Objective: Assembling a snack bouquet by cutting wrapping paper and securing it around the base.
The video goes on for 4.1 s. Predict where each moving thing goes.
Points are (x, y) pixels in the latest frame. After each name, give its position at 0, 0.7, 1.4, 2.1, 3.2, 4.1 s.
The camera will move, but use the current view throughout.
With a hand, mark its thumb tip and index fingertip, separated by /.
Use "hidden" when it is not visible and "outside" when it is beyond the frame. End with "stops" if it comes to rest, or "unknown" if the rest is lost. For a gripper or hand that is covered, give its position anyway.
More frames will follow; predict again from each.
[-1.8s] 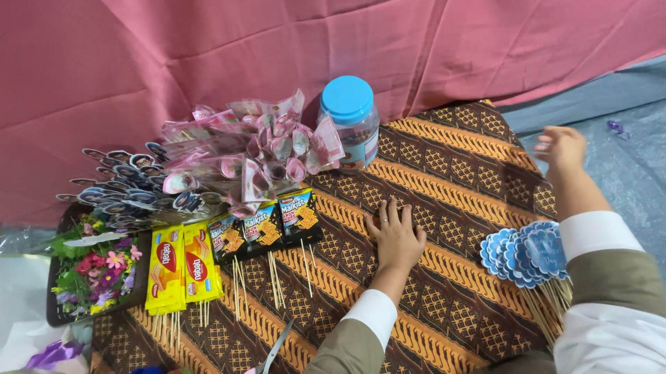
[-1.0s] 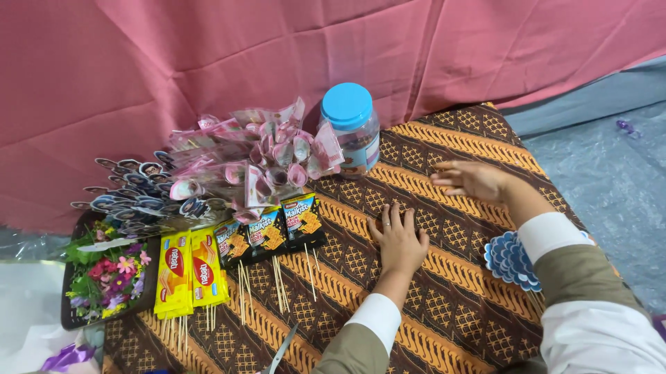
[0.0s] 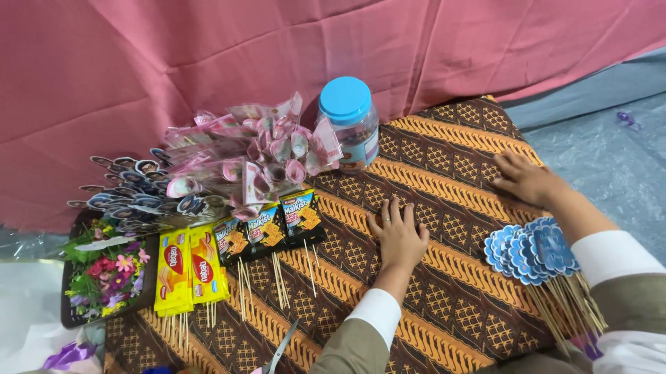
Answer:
left hand: (419, 227)/(410, 207) (425, 238)/(419, 214) outside outside outside outside
right hand: (496, 201)/(490, 180) (437, 167)/(447, 148) (361, 346)/(341, 306) (379, 278)/(368, 256) (372, 365)/(376, 360) outside

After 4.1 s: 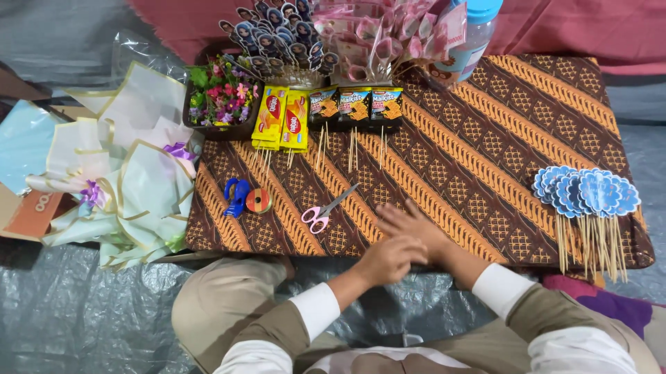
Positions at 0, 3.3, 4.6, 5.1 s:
pale pink gold-edged bouquet wrapper with purple ribbon: (152, 116) (152, 116) (128, 116) (129, 107)
right hand: (394, 248)/(373, 220) (429, 229)/(421, 220) (362, 237)/(348, 228) unknown

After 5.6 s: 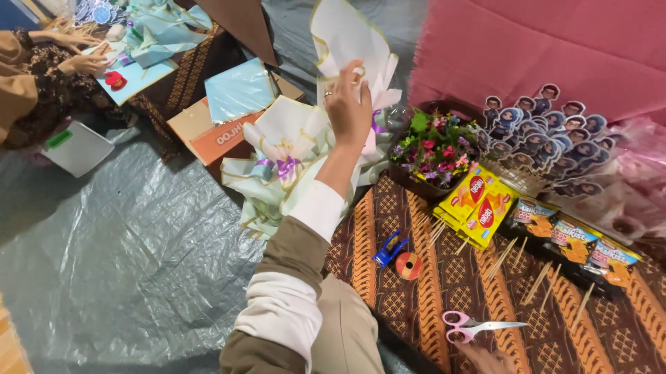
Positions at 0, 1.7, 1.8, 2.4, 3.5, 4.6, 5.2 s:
pale pink gold-edged bouquet wrapper with purple ribbon: (359, 73) (653, 353) (648, 348) (620, 347) (615, 357) outside outside
left hand: (366, 87)/(363, 64) outside outside outside outside outside outside
right hand: (463, 365)/(458, 342) outside outside outside outside outside outside

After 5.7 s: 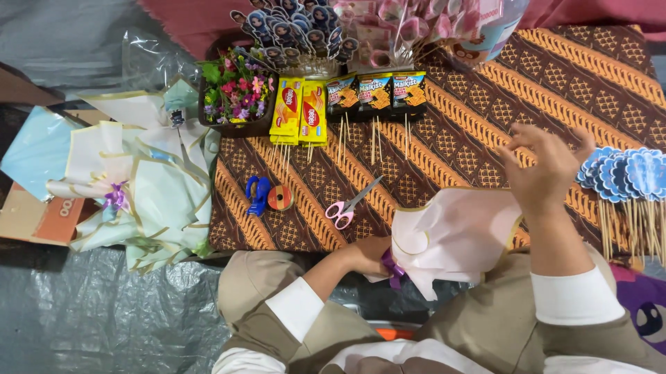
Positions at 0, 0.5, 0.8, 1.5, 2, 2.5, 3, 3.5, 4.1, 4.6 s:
pale pink gold-edged bouquet wrapper with purple ribbon: (447, 237) (419, 170) (425, 181) (421, 187) (424, 203) (427, 199) (386, 159) (392, 162) (403, 174) (406, 177)
left hand: (398, 278)/(395, 253) (410, 238)/(395, 211) (405, 238)/(389, 208) (392, 231)/(387, 191) (393, 241)/(390, 200) (391, 247)/(387, 206) (400, 241)/(392, 219) (400, 242)/(392, 216) (407, 242)/(400, 225) (409, 244)/(401, 229)
right hand: (498, 140)/(510, 130) (414, 229)/(422, 170) (428, 206)/(430, 201) (445, 225)/(428, 216) (436, 231)/(425, 231) (443, 226)/(434, 232) (445, 187)/(465, 147) (445, 192)/(454, 169) (421, 197)/(427, 188) (423, 191)/(427, 176)

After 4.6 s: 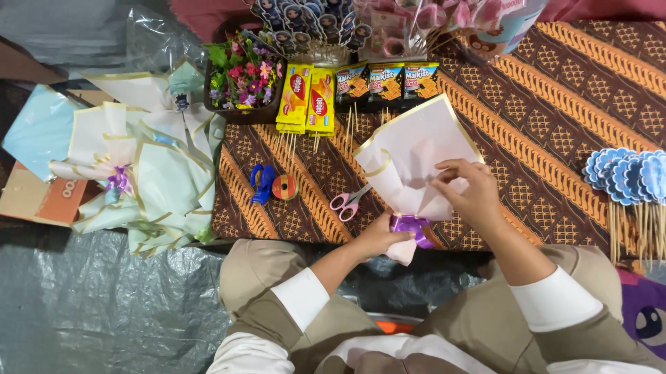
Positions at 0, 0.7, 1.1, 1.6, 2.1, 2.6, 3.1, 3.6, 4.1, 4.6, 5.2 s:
pale pink gold-edged bouquet wrapper with purple ribbon: (416, 168) (397, 155) (401, 163) (405, 171) (413, 162) (412, 167) (415, 172) (422, 186) (427, 213) (432, 213) (431, 192)
left hand: (416, 237)/(408, 221) (405, 229)/(403, 212) (397, 235)/(398, 225) (389, 235)/(392, 226) (389, 224)/(384, 212) (387, 217)/(379, 199) (391, 213)/(378, 190) (392, 214)/(377, 188) (388, 215)/(390, 197) (398, 210)/(392, 193) (387, 218)/(390, 189)
right hand: (433, 184)/(438, 168) (436, 189)/(443, 161) (443, 193)/(459, 156) (454, 190)/(463, 173) (442, 208)/(446, 190) (444, 192)/(449, 194) (467, 187)/(490, 150) (509, 157)/(520, 153) (437, 228)/(428, 231) (436, 245)/(422, 258) (441, 210)/(438, 206)

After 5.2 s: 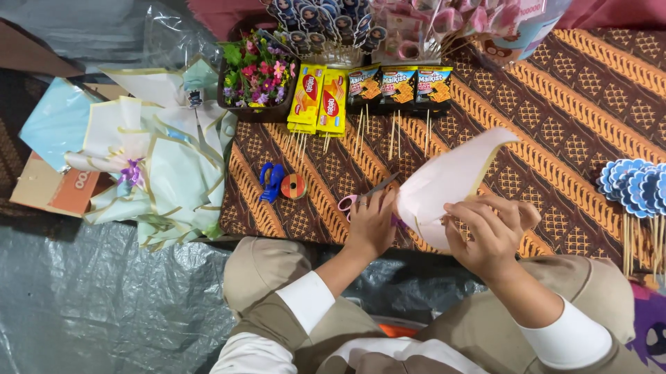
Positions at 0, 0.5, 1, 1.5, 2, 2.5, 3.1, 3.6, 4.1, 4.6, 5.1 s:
pale pink gold-edged bouquet wrapper with purple ribbon: (437, 192) (436, 185) (437, 182) (450, 171) (461, 190) (463, 195) (470, 199) (470, 204) (463, 192) (456, 195) (459, 190)
left hand: (391, 218)/(395, 189) (401, 221)/(393, 185) (401, 218)/(385, 177) (411, 221)/(406, 191) (414, 236)/(391, 189) (412, 244)/(395, 191) (405, 231)/(401, 189) (408, 225)/(396, 209) (390, 224)/(399, 216) (389, 232)/(389, 225) (383, 196)/(387, 192)
right hand: (447, 210)/(444, 206) (437, 210)/(442, 212) (470, 199)/(475, 180) (419, 224)/(405, 204) (408, 218)/(413, 202) (405, 220)/(410, 217) (412, 219)/(421, 213) (417, 220)/(427, 225) (421, 229)/(426, 225) (413, 236)/(417, 221) (421, 223)/(429, 223)

